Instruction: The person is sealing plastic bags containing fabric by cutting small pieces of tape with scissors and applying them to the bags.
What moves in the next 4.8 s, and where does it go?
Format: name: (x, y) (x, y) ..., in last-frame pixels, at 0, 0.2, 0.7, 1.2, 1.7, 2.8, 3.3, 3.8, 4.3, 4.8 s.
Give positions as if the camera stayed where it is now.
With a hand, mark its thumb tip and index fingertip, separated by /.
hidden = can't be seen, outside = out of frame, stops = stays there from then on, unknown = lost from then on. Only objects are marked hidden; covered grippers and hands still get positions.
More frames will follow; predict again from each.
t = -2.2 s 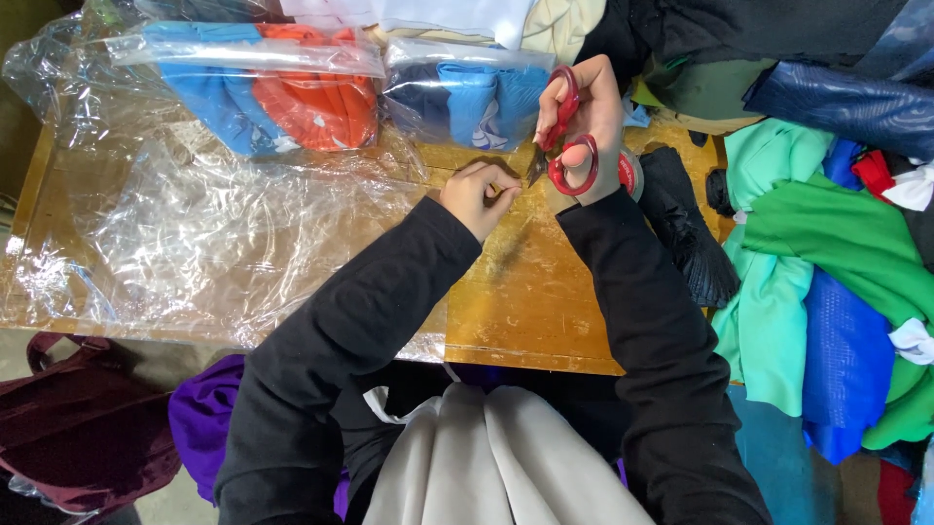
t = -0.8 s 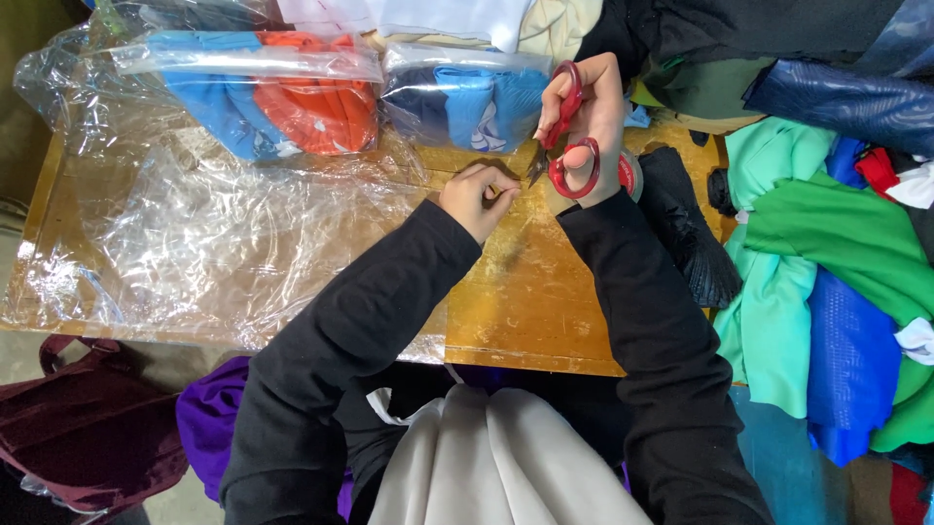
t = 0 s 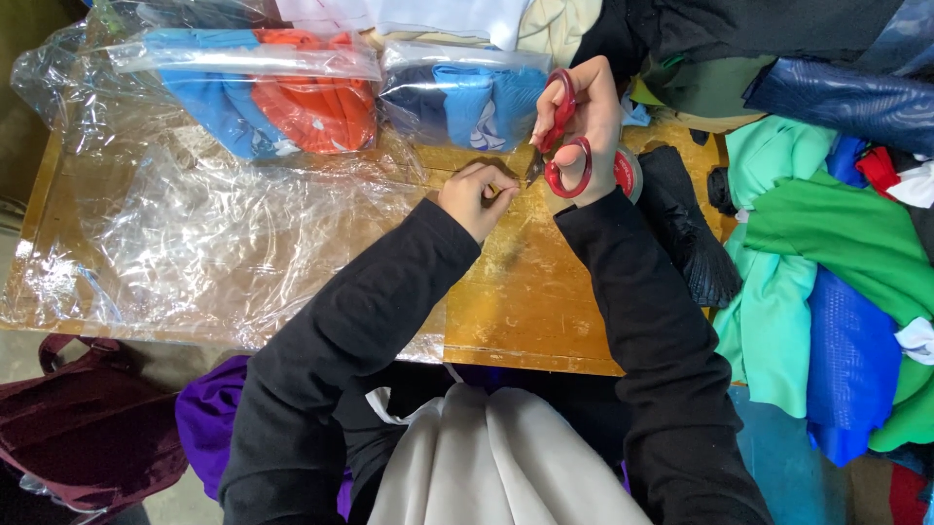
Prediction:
red-handled scissors: (553, 144) (554, 144) (553, 145) (544, 136) (579, 161) (553, 154) (552, 151) (553, 153) (545, 167) (549, 269)
left hand: (512, 188)/(513, 189) (513, 188)/(513, 190) (512, 188)/(513, 190) (512, 185)/(513, 185) (513, 186)/(514, 185) (512, 189)/(515, 189) (512, 188)/(515, 188) (512, 188)/(514, 188) (508, 177)/(507, 176) (511, 175)/(510, 167)
right hand: (566, 163)/(564, 100) (568, 160)/(565, 102) (566, 161)/(558, 101) (555, 172)/(544, 87) (611, 187)/(595, 112) (569, 158)/(562, 115) (564, 155)/(561, 113) (559, 139)/(565, 119) (554, 187)/(552, 133) (536, 292)/(538, 251)

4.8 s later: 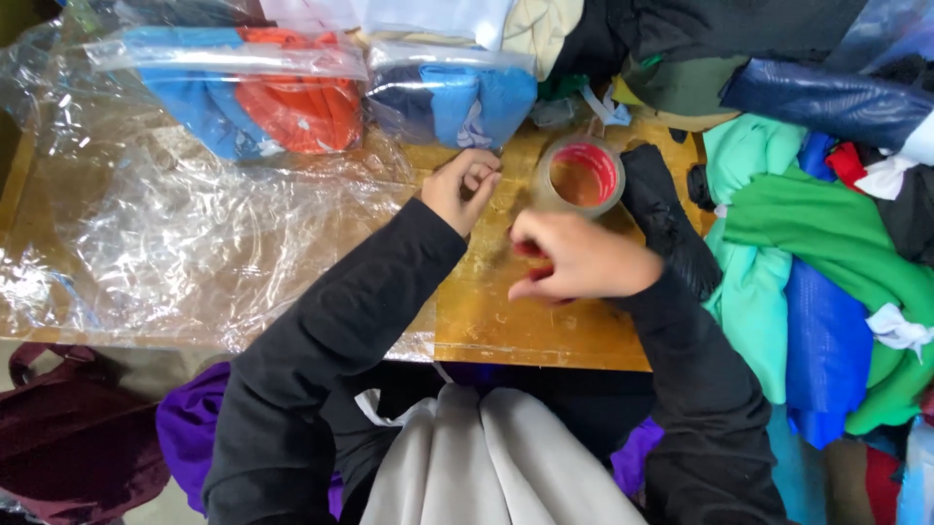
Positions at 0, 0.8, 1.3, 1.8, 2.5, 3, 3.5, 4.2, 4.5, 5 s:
clear tape roll with red core: (579, 178) (579, 178) (579, 178) (583, 166) (572, 166) (575, 165) (574, 165) (572, 167) (571, 165) (601, 150)
small piece of clear tape: (499, 171) (534, 212) (521, 205) (525, 194) (522, 194) (521, 194) (520, 194) (520, 182) (517, 182) (525, 198)
left hand: (495, 173)/(494, 166) (526, 208)/(517, 166) (522, 206)/(506, 144) (522, 199)/(515, 174) (519, 198)/(515, 173) (516, 198)/(513, 173) (516, 198)/(512, 173) (519, 182)/(511, 171) (513, 177)/(512, 179) (525, 197)/(518, 201)
right hand: (521, 288)/(523, 248) (548, 211)/(548, 214) (601, 192)/(650, 172) (606, 167)/(615, 158) (610, 161)/(617, 164) (614, 156)/(625, 159) (612, 159)/(649, 145) (570, 195)/(642, 160) (553, 200)/(624, 144) (569, 178)/(650, 158)

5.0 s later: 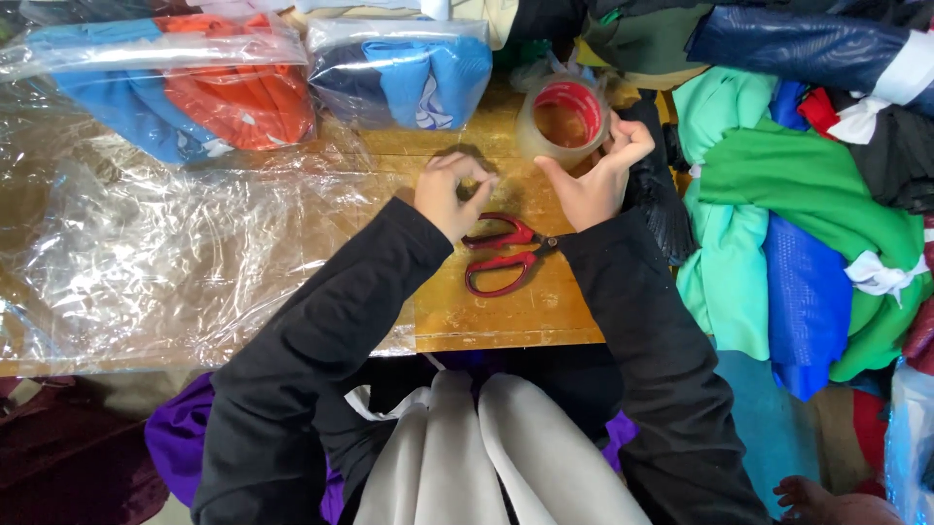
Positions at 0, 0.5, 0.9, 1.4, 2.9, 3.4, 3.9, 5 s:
red-handled scissors: (512, 252) (512, 252) (497, 252) (541, 102) (499, 121) stops
small piece of clear tape: (495, 178) (478, 170) stops
left hand: (495, 177)/(488, 181) (474, 167)/(470, 166) (470, 164)/(470, 156) (470, 167)/(470, 163) stops
right hand: (539, 153)/(619, 124) (535, 207)/(557, 191) (496, 265)/(487, 235) (568, 197)/(561, 40) (507, 179)/(503, 75) (509, 168)/(500, 66) (511, 166)/(502, 66) (519, 150)/(507, 69)

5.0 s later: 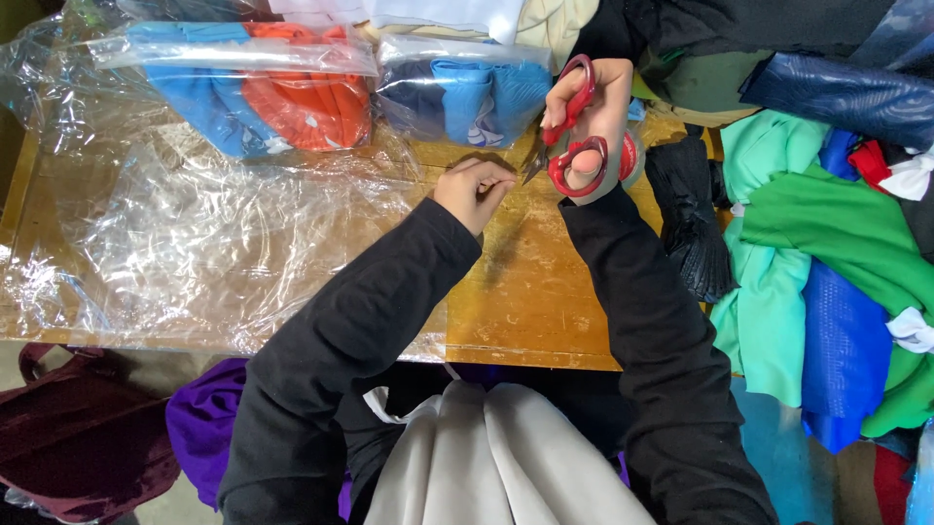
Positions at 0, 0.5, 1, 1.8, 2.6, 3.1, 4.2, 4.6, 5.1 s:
red-handled scissors: (565, 139) (561, 140) (561, 139) (572, 136) (565, 145) (551, 148) (573, 155) (532, 275) (545, 273)
small piece of clear tape: (518, 179) (518, 179) (517, 179) (517, 177) (516, 176) (517, 177) (512, 167) (518, 158) (525, 158)
left hand: (510, 181)/(513, 179) (510, 182)/(512, 181) (509, 182)/(514, 180) (509, 180)/(511, 178) (508, 179)/(512, 176) (508, 179)/(512, 176) (505, 169)/(507, 167) (511, 176)/(517, 166) (515, 171)/(523, 151)
right hand: (584, 172)/(575, 92) (578, 160)/(576, 95) (579, 145)/(576, 98) (589, 164)/(587, 79) (574, 170)/(572, 99) (559, 153)/(561, 104) (564, 167)/(559, 128) (524, 291)/(528, 262) (578, 187)/(579, 178)

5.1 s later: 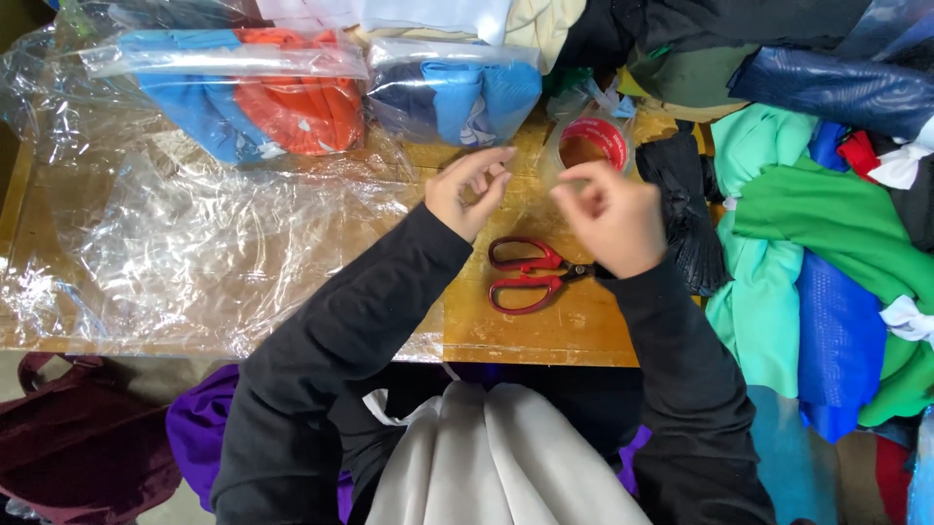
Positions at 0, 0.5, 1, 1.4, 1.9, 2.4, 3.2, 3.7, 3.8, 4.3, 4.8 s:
clear tape roll with red core: (588, 152) (629, 167) (622, 172) (625, 171) (629, 172) (629, 167) (625, 168) (619, 163) (621, 164) (627, 169) (659, 147)
left hand: (505, 170)/(512, 149) (569, 151)/(559, 80) (567, 141)/(566, 75) (565, 142)/(560, 80) (557, 138)/(562, 82) (563, 139)/(563, 75) (522, 156)/(530, 118) (520, 161)/(525, 129) (517, 163)/(521, 131) (522, 178)/(512, 155) (520, 210)/(517, 184)
right hand: (568, 184)/(569, 175) (636, 140)/(647, 134) (677, 124)/(653, 122) (676, 126)/(649, 128) (664, 130)/(643, 131) (665, 129)/(643, 133) (559, 226)/(633, 116) (555, 210)/(638, 119) (557, 210)/(637, 121) (563, 202)/(643, 131) (575, 184)/(666, 132)

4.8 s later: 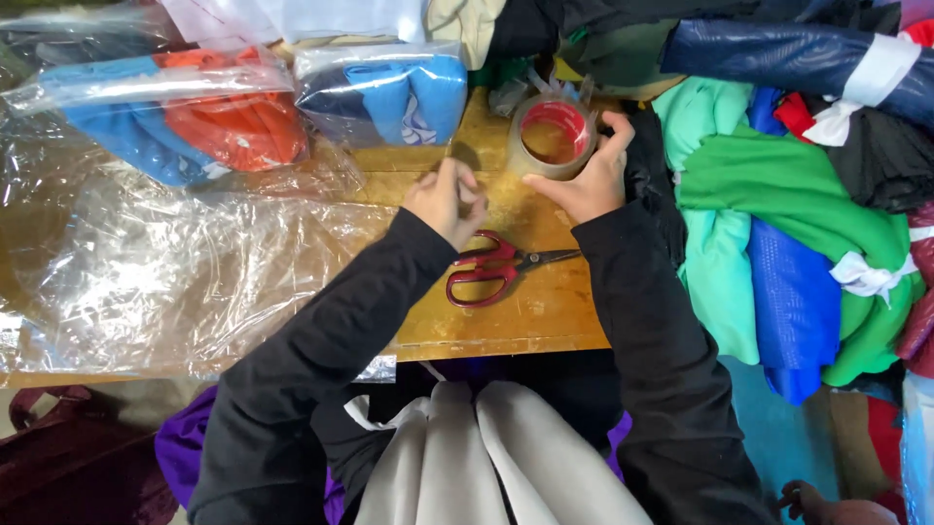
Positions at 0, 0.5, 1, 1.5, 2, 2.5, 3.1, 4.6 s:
red-handled scissors: (501, 264) (501, 264) (473, 279) (530, 138) (467, 135) stops
clear tape roll with red core: (552, 139) (501, 151) stops
left hand: (475, 211)/(467, 186) (450, 185)/(434, 159) (449, 187)/(436, 156) (453, 180)/(451, 168) (453, 181)/(452, 182) stops
right hand: (523, 181)/(605, 120) (501, 236)/(514, 210) (471, 296)/(470, 269) (562, 196)/(537, 99) (478, 147)/(463, 99) (466, 137)/(462, 107) (465, 148)/(459, 103) (476, 139)/(464, 103)

